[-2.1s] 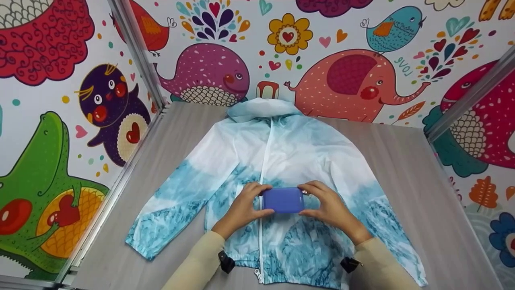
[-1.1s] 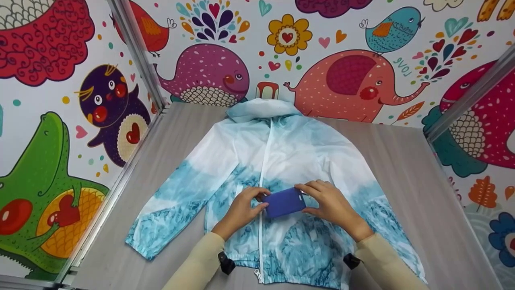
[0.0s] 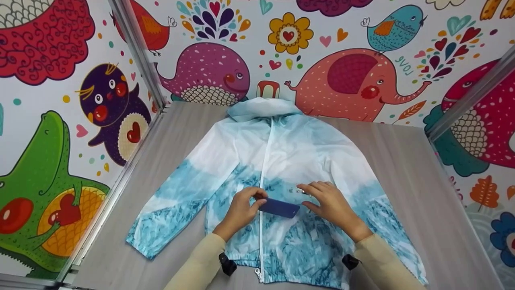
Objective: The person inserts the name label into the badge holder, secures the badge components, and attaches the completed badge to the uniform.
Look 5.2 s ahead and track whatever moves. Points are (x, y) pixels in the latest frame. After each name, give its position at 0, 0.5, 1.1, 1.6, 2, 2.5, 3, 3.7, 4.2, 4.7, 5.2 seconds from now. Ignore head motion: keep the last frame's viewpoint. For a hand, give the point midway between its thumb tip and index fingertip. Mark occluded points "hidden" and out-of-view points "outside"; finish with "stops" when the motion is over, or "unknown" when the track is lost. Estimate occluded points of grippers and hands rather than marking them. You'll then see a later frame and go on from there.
blue badge holder: (279, 208) (278, 207) (282, 194) (278, 189) (276, 186) (275, 186) (273, 190) (271, 188) (272, 189) stops
metal badge clip with clear strap: (304, 192) (304, 192) (304, 192) (304, 192) (304, 192) (304, 192) (306, 192) (306, 185) (301, 178) stops
right hand: (299, 199) (300, 198) (302, 195) (306, 194) (305, 194) (306, 197) (304, 197) (304, 190) (299, 184) stops

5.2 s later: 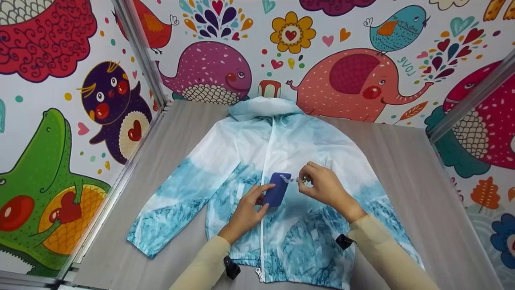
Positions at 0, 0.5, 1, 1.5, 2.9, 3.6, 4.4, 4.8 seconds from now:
blue badge holder: (277, 189) (277, 190) (278, 191) (279, 193) (279, 194) (279, 196) (276, 200) (278, 205)
metal badge clip with clear strap: (303, 180) (303, 180) (302, 180) (299, 179) (296, 180) (294, 183) stops
right hand: (299, 185) (298, 184) (296, 185) (295, 182) (294, 185) (293, 190) stops

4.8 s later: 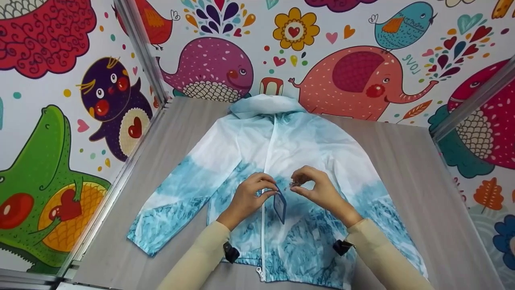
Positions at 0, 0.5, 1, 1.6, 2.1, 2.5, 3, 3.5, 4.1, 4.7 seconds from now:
left hand: (276, 196) (278, 197) (282, 198) (285, 202) (286, 200) (286, 196) (288, 199) (286, 199) (286, 196) (288, 194)

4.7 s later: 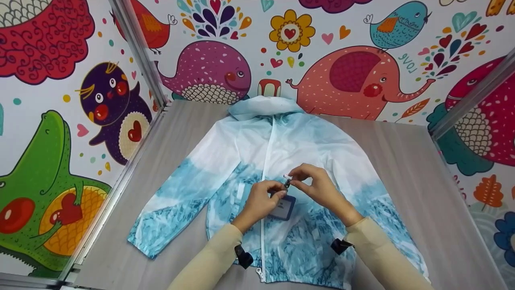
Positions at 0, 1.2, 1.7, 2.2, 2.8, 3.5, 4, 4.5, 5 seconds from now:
blue badge holder: (282, 207) (291, 199) (290, 193) (290, 189) (290, 188) (288, 186) (288, 187) stops
metal badge clip with clear strap: (287, 183) (296, 169) (294, 163) (296, 162) (295, 162) stops
left hand: (287, 195) (293, 182) (288, 169) (287, 164) (288, 165) (286, 159) (286, 157) stops
right hand: (289, 184) (297, 171) (296, 165) (298, 163) (296, 163) (294, 163) stops

